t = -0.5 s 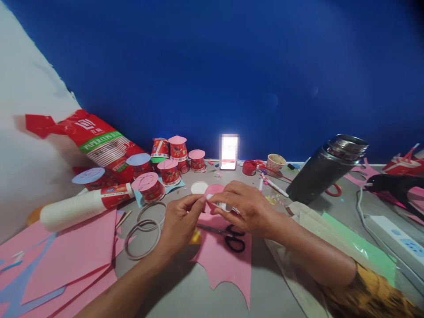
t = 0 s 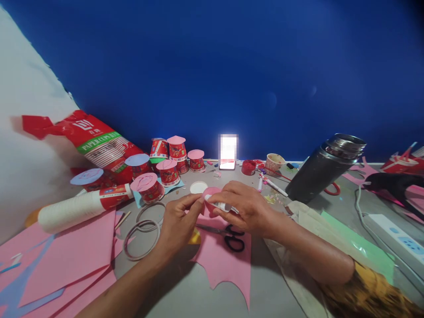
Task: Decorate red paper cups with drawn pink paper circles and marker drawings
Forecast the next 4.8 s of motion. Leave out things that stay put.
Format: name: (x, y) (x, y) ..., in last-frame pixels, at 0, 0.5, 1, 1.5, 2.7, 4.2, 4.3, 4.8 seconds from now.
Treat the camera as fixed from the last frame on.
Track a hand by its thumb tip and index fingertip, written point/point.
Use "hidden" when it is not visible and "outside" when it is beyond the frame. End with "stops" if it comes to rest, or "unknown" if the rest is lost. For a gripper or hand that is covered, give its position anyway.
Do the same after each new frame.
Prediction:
pink paper circle: (211, 200) (211, 200) (210, 198) (210, 210) (210, 205) (205, 204) (204, 201) (187, 183)
white glue stick: (221, 205) (220, 205) (222, 203) (225, 201) (223, 202) (235, 178) (239, 174) (228, 187)
left hand: (205, 200)/(210, 207) (203, 198)/(206, 210) (204, 199)/(207, 208) (207, 204)/(211, 214) (204, 201)/(207, 211) (200, 195)/(200, 211) (198, 193)/(201, 201) (184, 180)/(181, 178)
right hand: (215, 209)/(208, 203) (215, 210)/(209, 205) (214, 208)/(209, 201) (215, 204)/(211, 198) (215, 207)/(209, 200) (230, 180)/(226, 175) (233, 176)/(230, 172) (230, 190)/(229, 186)

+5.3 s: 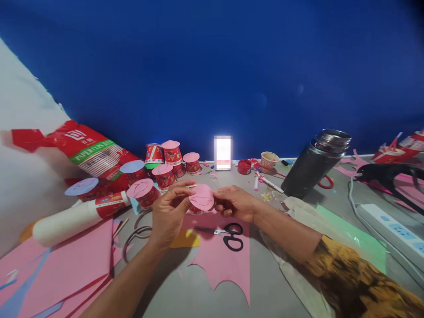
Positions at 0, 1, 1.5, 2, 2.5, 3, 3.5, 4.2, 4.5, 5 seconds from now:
left hand: (194, 196)/(193, 195) (181, 196)/(186, 196) (195, 195)/(190, 184) (195, 196)/(191, 186) (196, 195)/(191, 187) (195, 197)/(190, 189) (196, 198)/(189, 188) (193, 195)/(186, 200) stops
right hand: (209, 193)/(213, 202) (201, 187)/(203, 186) (201, 185)/(202, 182) (201, 186)/(201, 184) (199, 196)/(196, 186) (200, 195)/(196, 185) (200, 197)/(195, 187) (200, 198)/(196, 187) (200, 197)/(196, 187) (196, 202)/(194, 186)

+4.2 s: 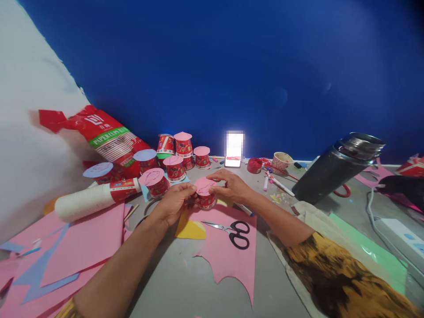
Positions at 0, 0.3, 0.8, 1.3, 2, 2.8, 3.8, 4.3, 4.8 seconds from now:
left hand: (203, 188)/(195, 193) (202, 188)/(195, 192) (202, 189)/(195, 192) (202, 188)/(195, 193) (201, 185)/(194, 182) (207, 190)/(202, 180) stops

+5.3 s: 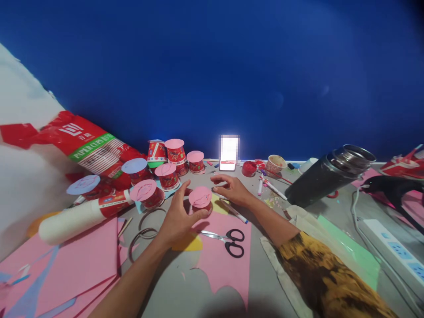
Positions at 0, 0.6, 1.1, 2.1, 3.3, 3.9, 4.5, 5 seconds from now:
left hand: (206, 208)/(191, 182) (195, 211)/(189, 179) unknown
right hand: (214, 190)/(209, 180) (216, 195)/(206, 188) (211, 188)/(205, 182) (197, 207)/(195, 190) (200, 200)/(198, 187) (203, 195)/(202, 188) (225, 167)/(225, 165) (237, 143)/(240, 144)

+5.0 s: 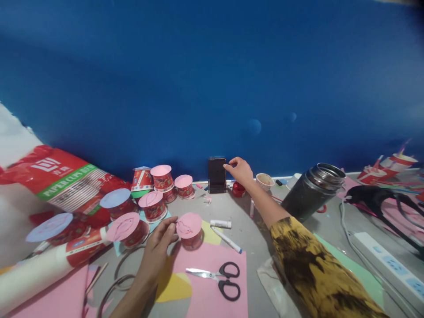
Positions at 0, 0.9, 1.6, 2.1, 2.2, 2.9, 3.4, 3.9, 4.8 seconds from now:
left hand: (174, 222)/(177, 220) (173, 223)/(177, 220) (183, 228)/(180, 218) (183, 228)/(181, 219) (181, 228)/(180, 220) (181, 227)/(177, 219) (186, 231)/(179, 219) (190, 232)/(181, 217) (199, 235)/(183, 216)
right hand: (225, 165)/(229, 165) (227, 172)/(230, 174) (192, 229)/(189, 215) (192, 230)/(189, 214) (193, 231)/(189, 216) (193, 230)/(190, 214) (196, 226)/(192, 214) (201, 220)/(193, 215) (209, 216)/(196, 212)

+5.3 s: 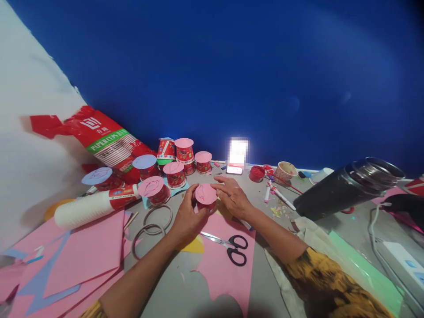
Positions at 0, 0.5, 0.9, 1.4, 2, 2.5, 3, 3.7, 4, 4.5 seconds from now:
pink paper circle: (206, 193) (207, 195) (206, 194) (206, 193) (203, 192) (203, 188) (191, 183) (204, 194) (212, 198) (213, 199)
red paper cup: (207, 208) (207, 209) (207, 208) (206, 207) (202, 206) (203, 202) (199, 198) (215, 208) (222, 211) (225, 211)
left hand: (210, 206)/(201, 185) (204, 206)/(202, 187) (208, 207)/(202, 185) (210, 205)/(197, 182) (209, 202)/(194, 180) (211, 203)/(195, 181) (192, 198)/(198, 192) (215, 213)/(205, 191) (219, 219)/(204, 188) (213, 215)/(216, 193)
right hand: (217, 191)/(209, 187) (215, 192)/(207, 186) (212, 194)/(206, 182) (216, 188)/(213, 175) (226, 177)/(222, 173) (239, 207)/(235, 205) (236, 214)/(230, 214) (228, 221)/(227, 228) (230, 222)/(229, 233) (227, 222)/(228, 235)

